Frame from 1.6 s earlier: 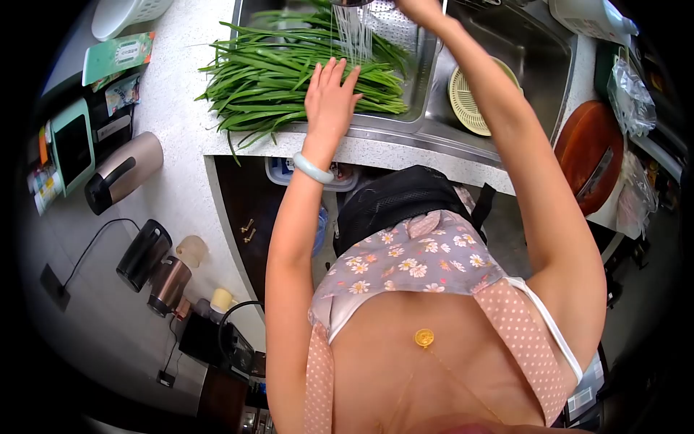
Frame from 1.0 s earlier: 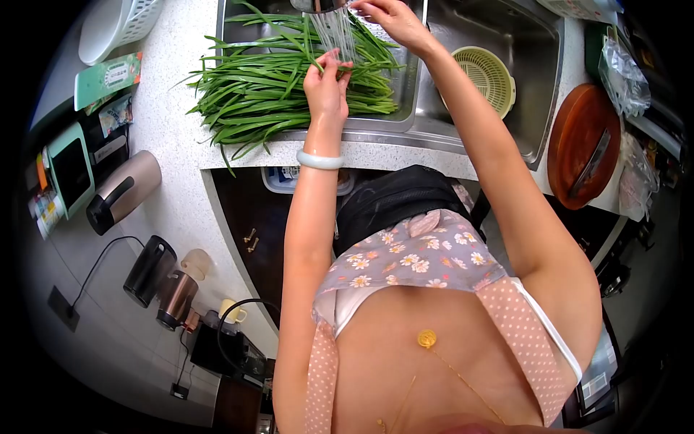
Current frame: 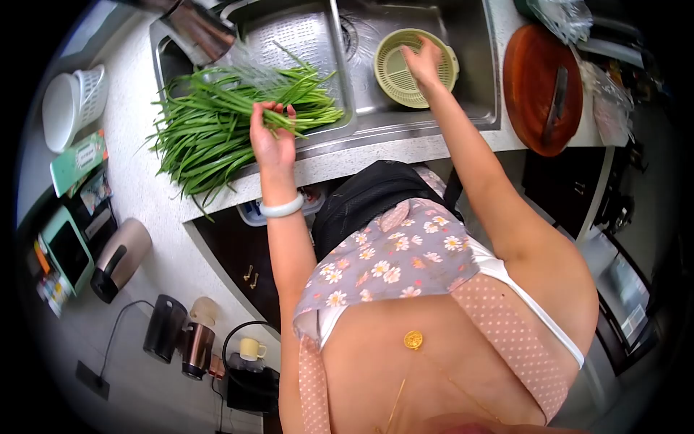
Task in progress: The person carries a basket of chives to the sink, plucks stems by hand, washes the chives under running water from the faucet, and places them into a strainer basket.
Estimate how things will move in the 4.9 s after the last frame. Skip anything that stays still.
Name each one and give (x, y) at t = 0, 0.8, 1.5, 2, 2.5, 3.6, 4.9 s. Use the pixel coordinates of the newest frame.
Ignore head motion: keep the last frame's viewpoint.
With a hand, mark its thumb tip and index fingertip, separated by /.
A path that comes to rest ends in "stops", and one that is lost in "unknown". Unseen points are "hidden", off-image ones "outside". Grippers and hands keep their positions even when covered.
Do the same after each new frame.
light green plastic strainer basket: (413, 68) (530, 60) (550, 82) stops
bunch of green chives: (241, 95) (256, 97) (219, 79) (241, 86) (238, 84) (221, 97) (214, 120)
left hand: (254, 106)/(266, 108) (250, 94)/(268, 92) (250, 80)/(243, 61) (258, 95)/(258, 85) (258, 91)/(268, 85) (221, 102)/(235, 88) (228, 127)/(248, 123)
right hand: (402, 48)/(418, 38) (550, 102)/(552, 96) (310, 74)/(307, 52) (292, 65)/(292, 68) (294, 80)/(296, 83) (291, 70)/(294, 67) (319, 20)/(322, 31)

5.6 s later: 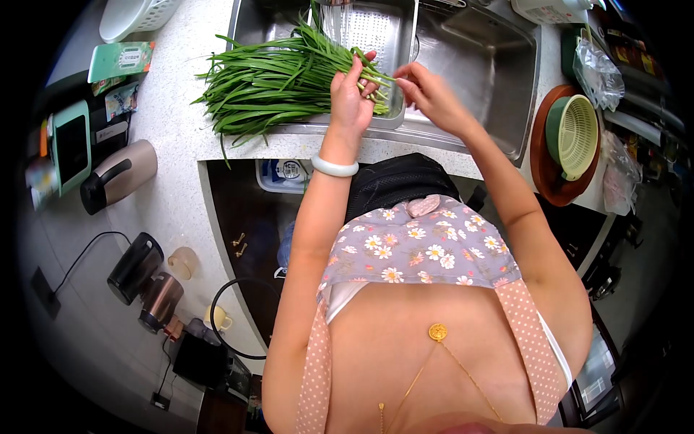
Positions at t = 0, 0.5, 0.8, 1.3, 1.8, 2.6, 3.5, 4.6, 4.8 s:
bunch of green chives: (325, 56) (325, 57) (328, 57) (313, 42) (296, 59) (313, 48) (315, 50) (314, 30) (321, 34)
left hand: (356, 58)/(366, 59) (351, 62)/(360, 65) (348, 65)/(358, 71) (325, 51)/(339, 63) (307, 67)/(323, 74) (334, 55)/(348, 56) (337, 52)/(349, 48) (372, 53)/(329, 57) (346, 46)/(354, 49)
right hand: (400, 83)/(399, 80) outside (374, 85)/(376, 81) (299, 9)/(289, 26) (337, 73)/(347, 63) (342, 41)/(345, 54) (350, 51)/(357, 49) (336, 34)/(331, 38) (343, 55)/(349, 54)

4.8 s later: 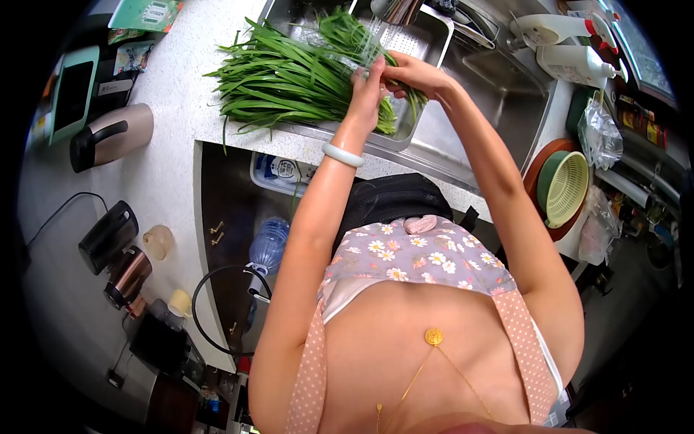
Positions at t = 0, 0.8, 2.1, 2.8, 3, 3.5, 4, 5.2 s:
bunch of green chives: (358, 43) (420, 48) (455, 83) (622, 215) (582, 172) (576, 174) (596, 164) (580, 169)
left hand: (380, 63)/(384, 66) (330, 21)/(349, 24) (339, 33)/(351, 45) (349, 48)/(362, 52) (348, 54)/(360, 58) (349, 57)/(362, 53) (350, 63)/(355, 60) (363, 72)/(372, 78)
right hand: (376, 71)/(380, 71) (460, 94)/(463, 93) (463, 115)/(464, 117) (597, 210)/(606, 203) (558, 182)/(564, 182) (556, 188)/(563, 196) (578, 174)/(581, 172) (373, 76)/(368, 79)

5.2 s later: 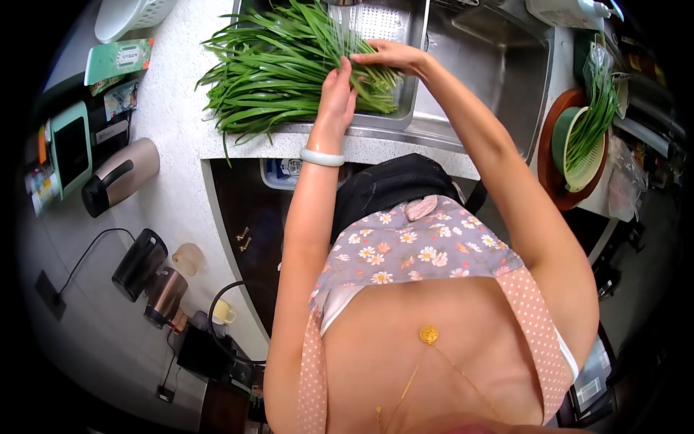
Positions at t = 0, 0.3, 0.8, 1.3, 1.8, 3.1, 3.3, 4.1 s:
left hand: (342, 59)/(355, 62) (324, 62)/(348, 54) (342, 57)/(350, 56) (346, 61)/(351, 54) (337, 53)/(346, 46) (334, 52)/(338, 57) (340, 52)/(345, 52) (339, 29)/(350, 27)
right hand: (354, 60)/(351, 63) (367, 45)/(361, 55) (375, 51)/(369, 53) (376, 54)/(373, 58) (365, 48)/(360, 48) (358, 43)/(358, 46) (361, 39)/(364, 43) (366, 51)/(375, 62)

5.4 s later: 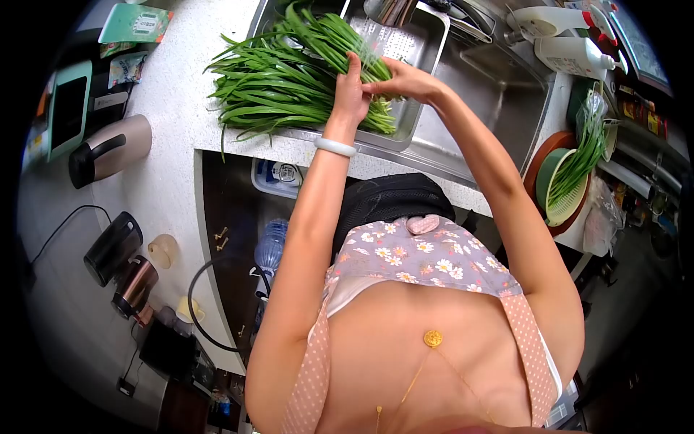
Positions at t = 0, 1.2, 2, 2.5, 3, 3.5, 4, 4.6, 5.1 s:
bunch of green chives: (336, 43) (378, 61) (409, 72) (486, 120) (562, 195) (584, 181) (569, 161) (582, 161) (582, 161)
bunch of green chives: hidden hidden hidden hidden hidden hidden hidden (331, 73) (335, 47)
left hand: (349, 53)/(371, 52) (291, 39)/(316, 25) (376, 46)/(415, 55) (347, 36)/(347, 32) (368, 54)/(371, 56) (378, 70)/(387, 57) (349, 72)/(356, 61) (303, 90)/(307, 86) (348, 86)/(361, 89)
right hand: (364, 81)/(363, 70) (439, 110)/(429, 96) (442, 119)/(437, 112) (544, 203)/(540, 181) (569, 249)/(575, 227) (575, 206)/(579, 198) (557, 188)/(560, 193) (374, 106)/(376, 80) (377, 57)/(373, 57)

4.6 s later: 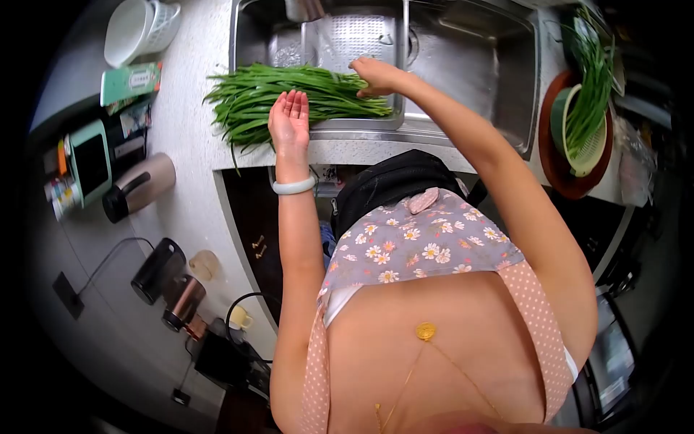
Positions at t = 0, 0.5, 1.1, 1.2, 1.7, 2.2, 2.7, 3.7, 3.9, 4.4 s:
bunch of green chives: (304, 76) (299, 53) (301, 59) (299, 62) (304, 64) (304, 66) (307, 68) (296, 74) (301, 76) (300, 80)
left hand: (282, 98)/(287, 93) (318, 83)/(334, 82) (345, 72)/(343, 59) (339, 64)/(343, 58) (339, 66)/(342, 62) (340, 68)/(341, 66) (343, 75)/(342, 71) (326, 72)/(331, 74) (322, 77)/(326, 70) (314, 84)/(317, 77)
right hand: (358, 94)/(353, 70) (338, 49)/(337, 50) (350, 67)/(344, 54) (348, 66)/(344, 57) (348, 60)/(355, 62) (347, 67)/(352, 64) (343, 63)/(351, 62) (344, 79)/(349, 74) (335, 57)/(341, 59) (330, 75)/(341, 77)

